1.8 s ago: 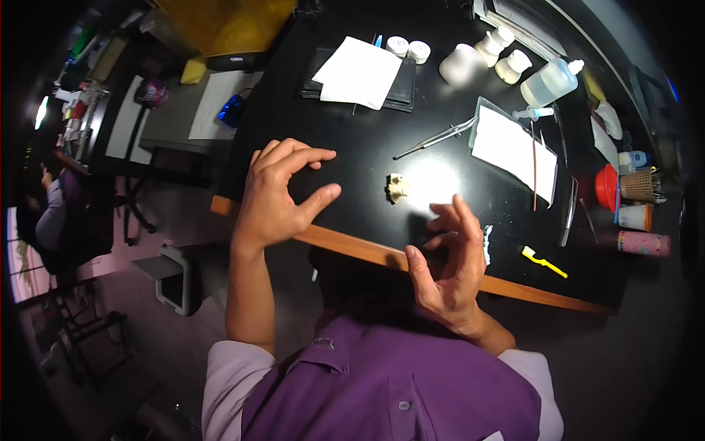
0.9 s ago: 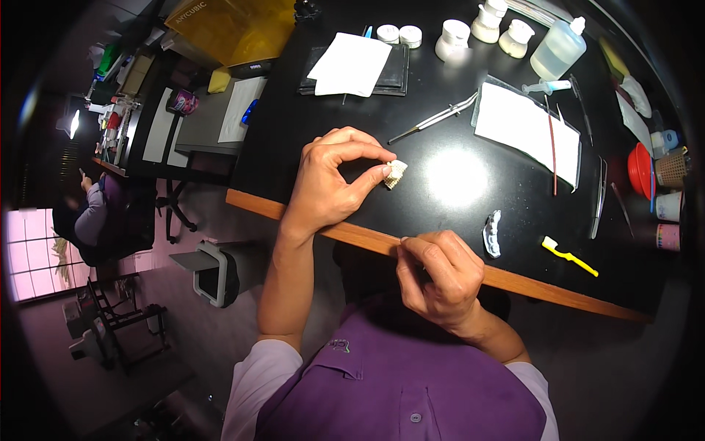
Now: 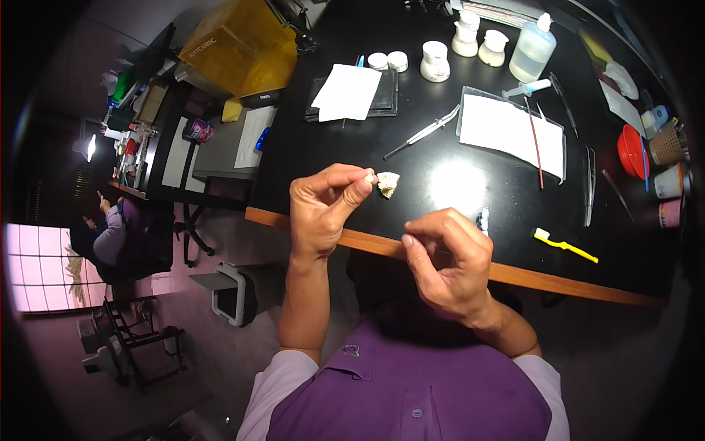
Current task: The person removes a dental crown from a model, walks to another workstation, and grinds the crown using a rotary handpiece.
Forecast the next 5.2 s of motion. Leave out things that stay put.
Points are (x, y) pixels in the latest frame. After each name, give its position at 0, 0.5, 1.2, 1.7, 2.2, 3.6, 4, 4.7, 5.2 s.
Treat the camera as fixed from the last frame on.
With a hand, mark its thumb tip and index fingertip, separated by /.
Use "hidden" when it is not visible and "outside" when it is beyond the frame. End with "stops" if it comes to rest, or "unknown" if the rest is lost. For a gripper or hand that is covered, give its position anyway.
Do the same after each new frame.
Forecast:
small white dental crown: (372, 178) (402, 211) (410, 216) (414, 216) (413, 216) (412, 219) (411, 219) (411, 225) (410, 227)
left hand: (370, 184)/(371, 172) (398, 217)/(397, 202) (401, 222)/(404, 209) (407, 218)/(407, 209) (407, 219)/(407, 213) (406, 221)/(408, 211) (405, 220)/(408, 208) (410, 229)/(405, 221) (410, 233)/(402, 215)
right hand: (411, 238)/(412, 231) (412, 220)/(410, 209) (419, 220)/(420, 216) (419, 222)/(421, 217) (419, 220)/(420, 217) (418, 222)/(421, 219) (419, 223)/(422, 219) (416, 225)/(418, 222) (416, 225)/(415, 224)

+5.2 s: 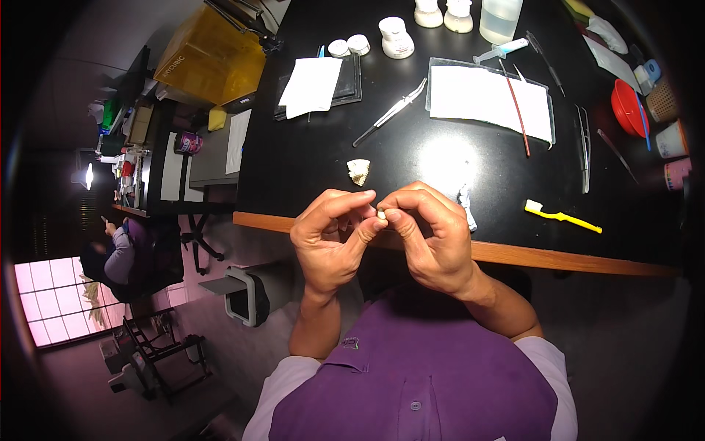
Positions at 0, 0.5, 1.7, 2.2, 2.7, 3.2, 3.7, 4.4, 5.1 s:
small white dental crown: (381, 214) (379, 218) (347, 180) (354, 183) (356, 184) (356, 186) (353, 189) stops
small white dental crown: hidden hidden (361, 173) (362, 175) (363, 178) (364, 179) (367, 190) stops
left hand: (384, 220)/(372, 202) (385, 223)/(378, 206) (352, 183)/(344, 172) (357, 185)/(352, 172) (359, 186)/(354, 173) (358, 188)/(351, 177) (358, 192)/(347, 179) (355, 196)/(345, 182) (351, 196)/(345, 182)
right hand: (387, 211)/(386, 210) (384, 213)/(387, 209) (378, 187)/(377, 170) (372, 179)/(373, 174) (371, 182)/(373, 176) (371, 183)/(372, 177) (370, 197)/(370, 187) stops

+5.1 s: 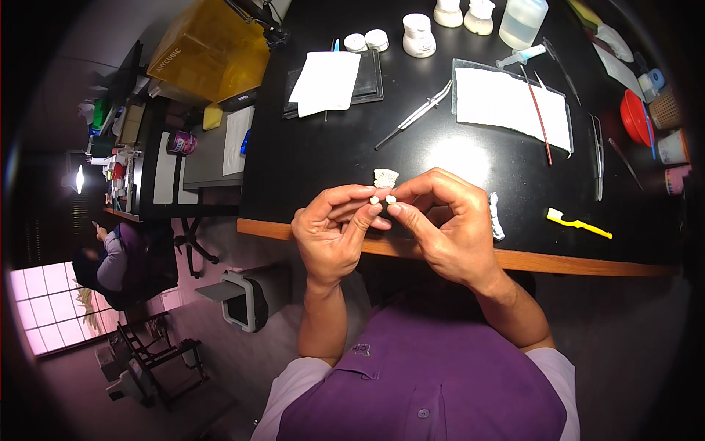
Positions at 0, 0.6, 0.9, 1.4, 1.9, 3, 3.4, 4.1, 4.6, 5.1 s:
small white dental crown: (374, 200) (371, 203) (356, 189) (362, 192) (362, 194) (364, 200) (364, 199) (366, 201) (368, 204) (353, 195)
small white dental crown: (391, 200) (397, 192) (395, 184) (388, 184) (390, 185) hidden hidden hidden hidden hidden
left hand: (374, 204)/(369, 188) (373, 205)/(363, 192) (360, 195)/(349, 180) (367, 198)/(357, 180) (364, 199)/(357, 179) (369, 205)/(357, 191) (367, 205)/(357, 189) (370, 207)/(358, 193) (374, 212)/(359, 199) (355, 201)/(348, 182)
right hand: (395, 205)/(395, 197) (405, 196)/(406, 190) (405, 190)/(405, 182) (399, 190)/(397, 180) (400, 193)/(399, 177) (400, 195)/(402, 184) (399, 195)/(401, 184) (398, 195)/(401, 186) (400, 194)/(402, 187) (407, 196)/(405, 187)

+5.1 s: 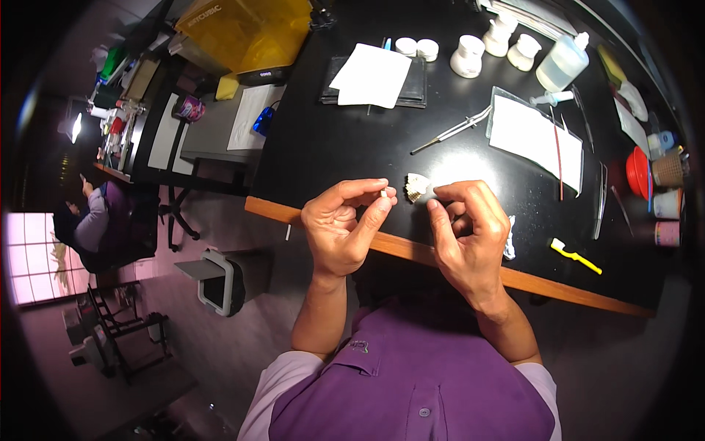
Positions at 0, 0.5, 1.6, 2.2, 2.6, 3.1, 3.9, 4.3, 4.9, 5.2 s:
small white dental crown: (384, 194) (405, 193) (413, 195) hidden hidden hidden hidden hidden hidden hidden
small white dental crown: hidden (425, 195) (428, 210) hidden hidden hidden hidden hidden hidden hidden
left hand: (385, 201)/(383, 180) (403, 199)/(402, 185) (407, 201)/(408, 189) (416, 191)/(415, 179) (253, 340)/(254, 330) (208, 431)/(208, 426) outside outside outside outside
right hand: (436, 204)/(437, 196) (430, 204)/(434, 192) (444, 213)/(449, 212) (459, 205)/(463, 207) (251, 284)/(253, 270) (179, 414)/(178, 413) outside outside outside outside

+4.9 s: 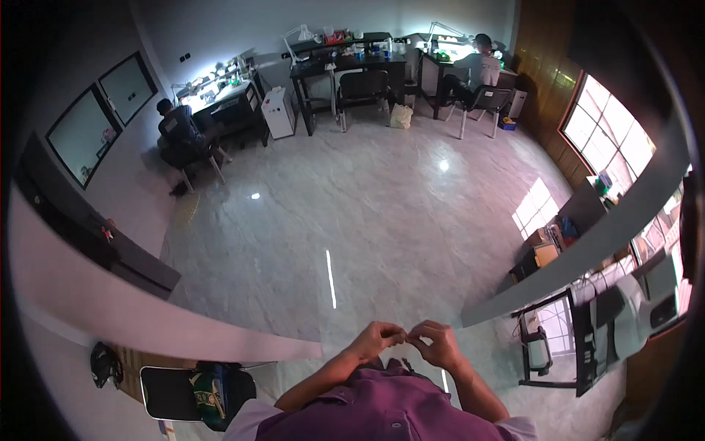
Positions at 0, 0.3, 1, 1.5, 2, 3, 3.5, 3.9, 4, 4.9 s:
left hand: (404, 339)/(407, 338) (395, 250)/(397, 253) (392, 127)/(393, 132) (362, 100)/(362, 104) (347, 77)/(347, 79) (308, 71)/(308, 71) stops
right hand: (411, 339)/(411, 336) (400, 246)/(400, 243) (394, 130)/(395, 129) (361, 97)/(361, 97) (353, 76)/(352, 77) (303, 32)/(305, 24) (299, 33)/(300, 26) (299, 32)/(300, 26) (302, 33)/(305, 26) (369, 85)/(373, 91)

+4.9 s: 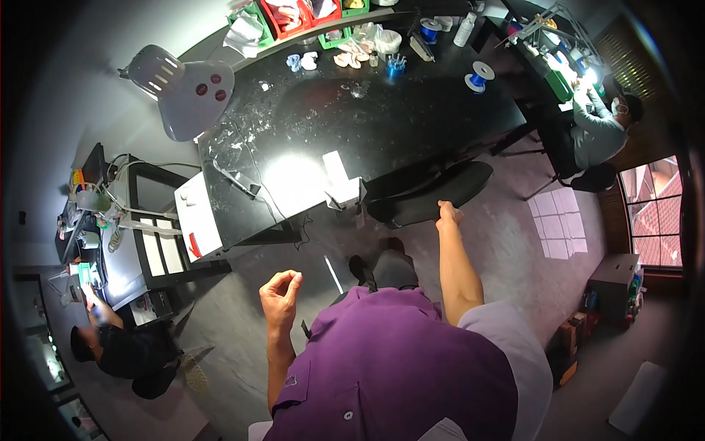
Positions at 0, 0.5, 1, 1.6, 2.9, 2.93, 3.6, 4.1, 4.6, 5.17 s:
black padded chair: (430, 196) (432, 226) (443, 251) (460, 260) hidden hidden hidden (462, 199) hidden hidden
black rotary handpiece: (420, 45) (420, 45) (420, 45) (420, 45) (415, 34) (416, 34) (424, 77) (427, 62) (429, 50) (433, 45)
left hand: (300, 276)/(299, 276) (296, 274)/(296, 273) (323, 246)/(320, 249) (321, 234)/(319, 236) (396, 131)/(392, 134) (395, 132)/(391, 136) (390, 137)/(386, 135) (382, 124)/(375, 123) (384, 118)/(379, 117) (402, 110)/(395, 103)
right hand: (440, 200)/(446, 207) (466, 258)/(473, 258) (484, 308)/(490, 306) (495, 324)/(500, 327) (413, 49)/(419, 45) (414, 49)/(419, 44) (427, 65)/(421, 57) (411, 63)/(412, 48) (412, 46)/(421, 41) (419, 37)/(425, 34)

